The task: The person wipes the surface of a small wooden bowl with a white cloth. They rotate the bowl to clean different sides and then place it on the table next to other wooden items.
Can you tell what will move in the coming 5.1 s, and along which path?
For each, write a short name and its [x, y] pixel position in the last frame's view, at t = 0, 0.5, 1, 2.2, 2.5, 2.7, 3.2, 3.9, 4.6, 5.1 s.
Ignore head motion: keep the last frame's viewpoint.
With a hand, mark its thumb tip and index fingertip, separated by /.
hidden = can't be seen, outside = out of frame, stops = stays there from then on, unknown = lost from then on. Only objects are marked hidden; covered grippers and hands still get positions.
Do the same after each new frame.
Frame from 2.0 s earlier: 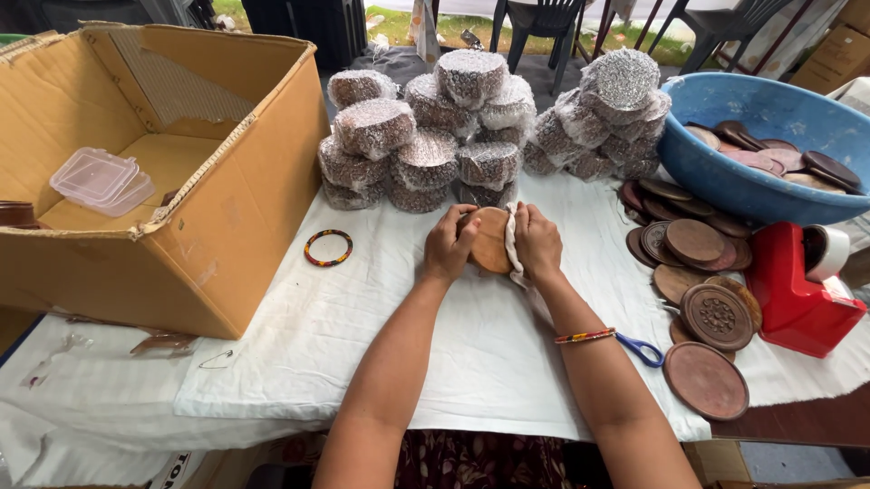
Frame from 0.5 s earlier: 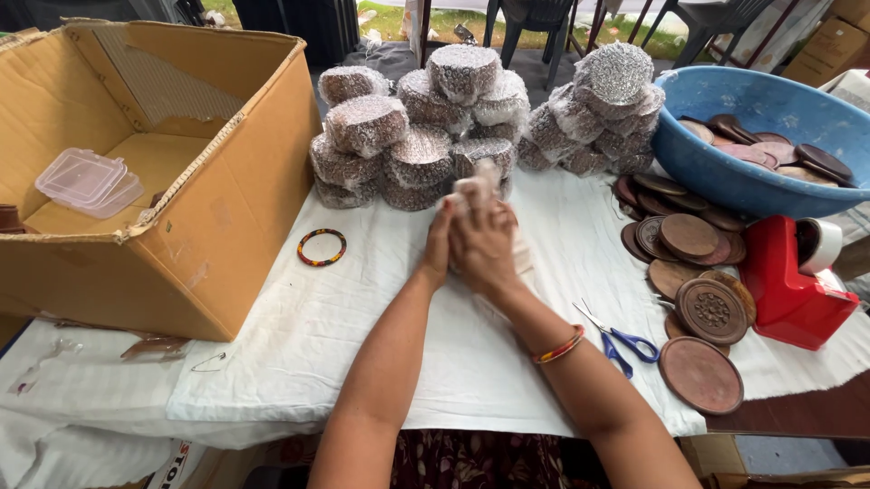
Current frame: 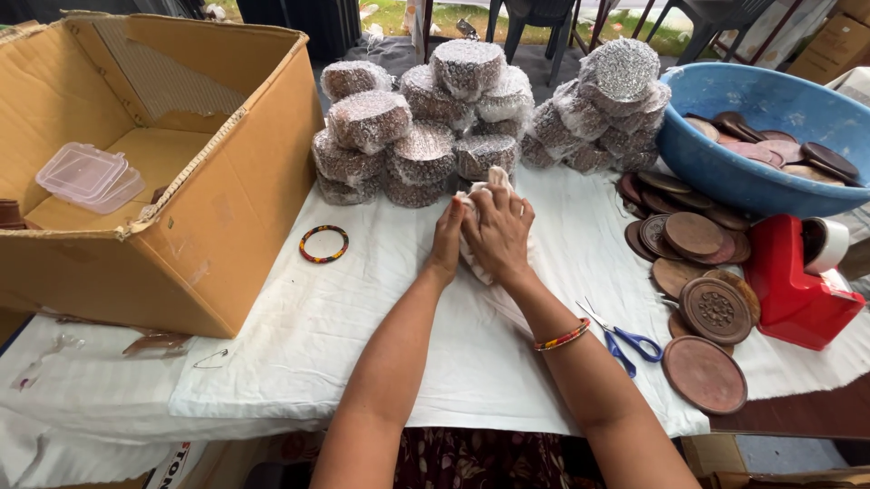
small round wooden bowl: [478, 236] [488, 227] [475, 234] [473, 229] [475, 230] [474, 230] [481, 233] [473, 228] stops
white wiping cloth: [489, 204] [507, 231] [481, 193] [481, 226] [482, 202] [478, 204] [471, 232] [467, 212] [500, 223] [519, 240]
left hand: [454, 200]/[475, 197] [465, 202]/[470, 189] [444, 199]/[478, 197] [470, 209]/[463, 191] [470, 204]/[468, 196] [469, 208]/[465, 196] [470, 209]/[469, 200] [453, 205]/[455, 195] [450, 199]/[439, 188] [460, 205]/[454, 190]
right hand: [463, 209]/[474, 196] [514, 197]/[515, 208] [454, 222]/[455, 199] [480, 218]/[484, 207] [465, 235]/[462, 220] [452, 250]/[457, 215] [448, 251]/[475, 239] [444, 253]/[457, 228] [455, 263]/[450, 237] [450, 252]/[466, 216]

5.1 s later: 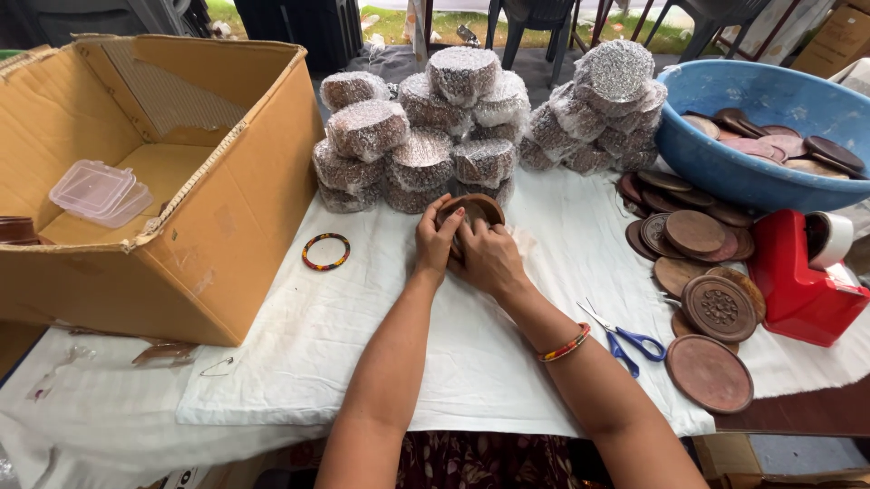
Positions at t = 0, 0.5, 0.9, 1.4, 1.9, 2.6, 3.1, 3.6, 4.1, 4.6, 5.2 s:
small round wooden bowl: [472, 225] [474, 228] [478, 245] [478, 249] [480, 243] [475, 240] [453, 223] [465, 246] [484, 247] [471, 245] [482, 258]
white wiping cloth: [517, 242] [477, 227] [490, 210] [472, 217] [502, 218] [522, 228] [514, 206] [540, 238] stops
plain reddish wooden coaster: [708, 374] [708, 374] [708, 374] [708, 374] [708, 374] [708, 374] [708, 374] [708, 374] [719, 374] [579, 203] [479, 243]
left hand: [458, 210]/[451, 195] [454, 209]/[455, 195] [474, 232]/[475, 205] [475, 232]/[470, 224] [476, 235]/[478, 217] [467, 230]/[470, 213] [429, 213]/[434, 200] [462, 224]/[464, 211] [490, 220]/[487, 215] [450, 209]/[463, 196] [475, 214]/[485, 206]
right hand: [449, 256]/[464, 220] [489, 226]/[491, 225] [489, 217]/[494, 200] [460, 218]/[467, 205] [499, 202]/[488, 200] [539, 186]/[522, 199] [510, 197]/[518, 178] [584, 194]/[599, 192] [692, 380]/[725, 334] [562, 225]/[597, 164] [490, 240]/[497, 210]

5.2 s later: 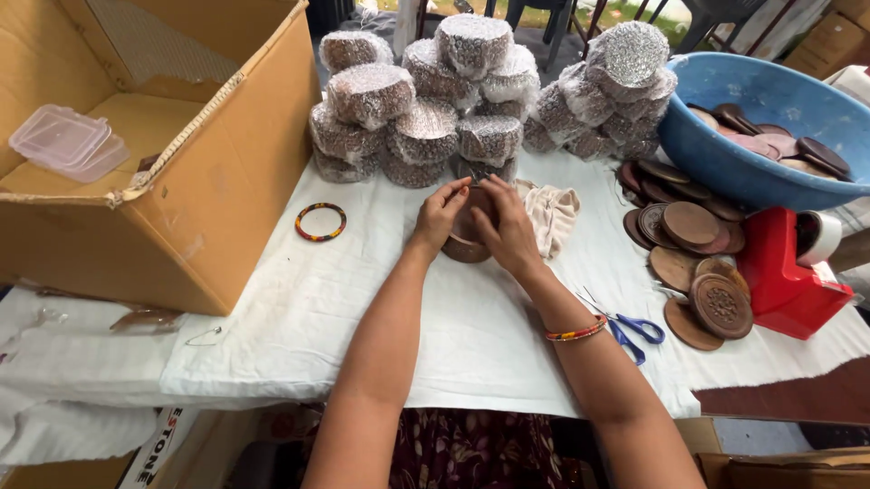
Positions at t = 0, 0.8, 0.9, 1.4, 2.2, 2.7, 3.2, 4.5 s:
small round wooden bowl: [469, 231] [459, 227] [462, 227] [398, 219] stops
white wiping cloth: [548, 215] [548, 215] [548, 215] [548, 215] [496, 191] [495, 201] [478, 193] [476, 200]
plain reddish wooden coaster: [473, 213] [559, 149] [620, 161] [598, 188] stops
brown carved wooden coaster: [691, 223] [691, 223] [691, 223] [668, 196] [487, 209] [489, 208] [478, 215] [475, 223]
left hand: [462, 186]/[470, 179] [442, 181]/[454, 183] [454, 201]/[457, 185] [453, 178]/[458, 170] [451, 191]/[470, 187] [450, 192]/[466, 185] [440, 189]/[467, 184] [437, 199]/[464, 193]
right hand: [478, 212]/[485, 182] [564, 153]/[568, 153] [622, 161]/[641, 153] [639, 199]/[667, 186] [492, 200]/[491, 185] [486, 216]/[483, 200] [473, 220]/[471, 199] [475, 224]/[471, 187]

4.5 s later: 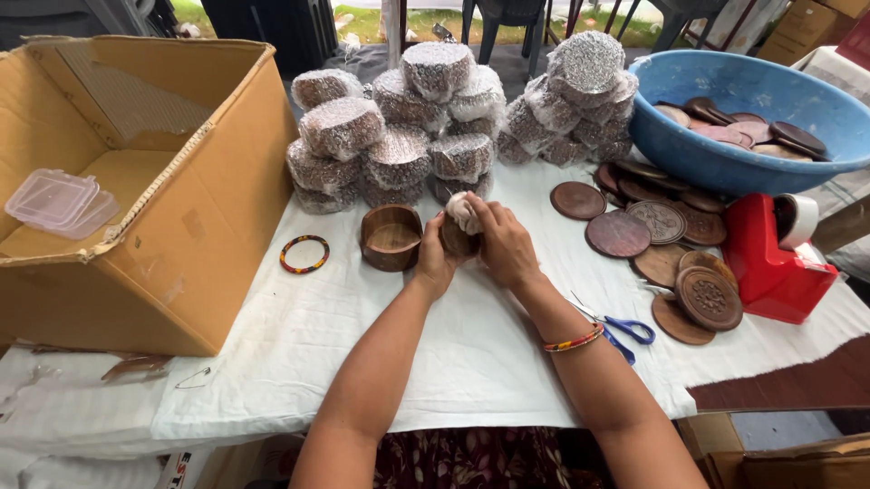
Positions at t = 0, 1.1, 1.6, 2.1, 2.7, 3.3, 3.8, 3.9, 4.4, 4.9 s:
white wiping cloth: [464, 212] [468, 219] [463, 224] [465, 221] [476, 199] [483, 228] [479, 226] [475, 210] [481, 220] [483, 206]
brown carved wooden coaster: [458, 232] [459, 229] [463, 226] [465, 224] [464, 229] [466, 232] [467, 234] [468, 240] [471, 234] [479, 234]
left hand: [439, 214]/[465, 207] [443, 212]/[470, 207] [446, 212]/[472, 208] [446, 214]/[472, 204] [451, 215]/[470, 201] [453, 219]/[477, 208] [454, 219]/[477, 213] [456, 222]/[471, 214] [466, 216]/[478, 215] [484, 225]/[479, 213]
right hand: [475, 236]/[468, 201] [470, 237]/[470, 225] [467, 239]/[459, 219] [466, 242]/[457, 224] [472, 229]/[467, 200] [484, 231]/[482, 201] [480, 231]/[480, 200] [475, 233]/[469, 206] [483, 226]/[483, 201] [486, 218]/[484, 197]

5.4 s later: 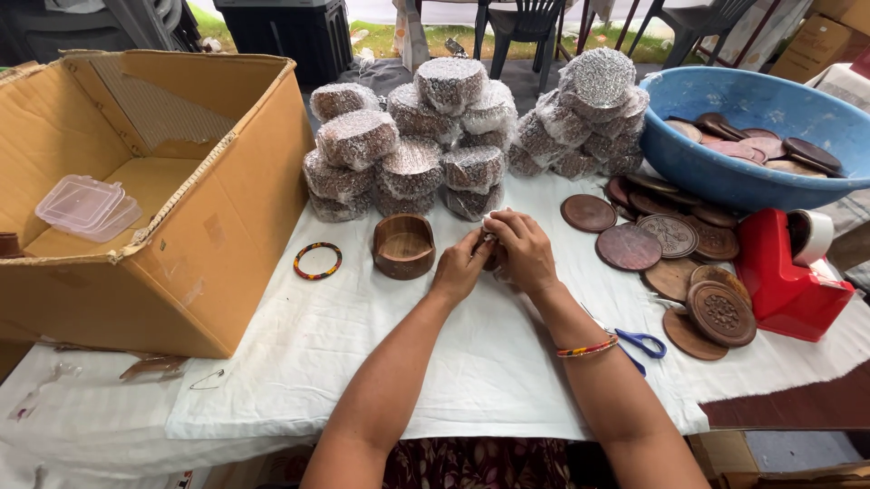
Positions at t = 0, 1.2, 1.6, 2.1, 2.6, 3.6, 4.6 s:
white wiping cloth: [489, 230] [498, 244] [499, 251] [508, 264] [502, 251] [499, 249] [491, 243]
brown carved wooden coaster: [492, 250] [492, 249] [493, 249] [496, 248] [491, 247] [494, 249] [474, 231]
left hand: [490, 240]/[486, 226] [491, 241]/[489, 226] [492, 241]/[491, 222] [496, 245]/[494, 225] [497, 247]/[493, 232] [495, 245]/[491, 227] [448, 224]/[480, 226]
right hand: [496, 236]/[492, 216] [500, 236]/[498, 216] [501, 238]/[498, 217] [507, 237]/[508, 220] [499, 243]/[501, 223] [500, 243]/[499, 222] [475, 257]/[460, 235]

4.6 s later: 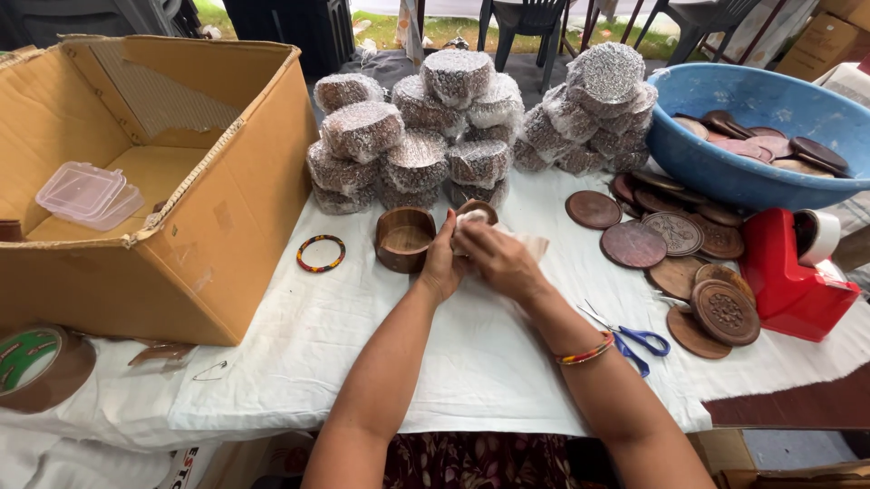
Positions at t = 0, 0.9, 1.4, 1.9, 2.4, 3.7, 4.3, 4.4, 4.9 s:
white wiping cloth: [492, 234] [488, 237] [488, 235] [478, 228] [481, 224] [477, 231] [481, 236] [473, 237] [476, 230]
right hand: [476, 248]/[461, 225] [468, 252]/[455, 235] [468, 253]/[456, 237] [474, 248]/[462, 231] [490, 240]/[477, 220] [475, 250]/[467, 229] [485, 249]/[483, 229] [473, 256]/[471, 234] [474, 249]/[465, 227]

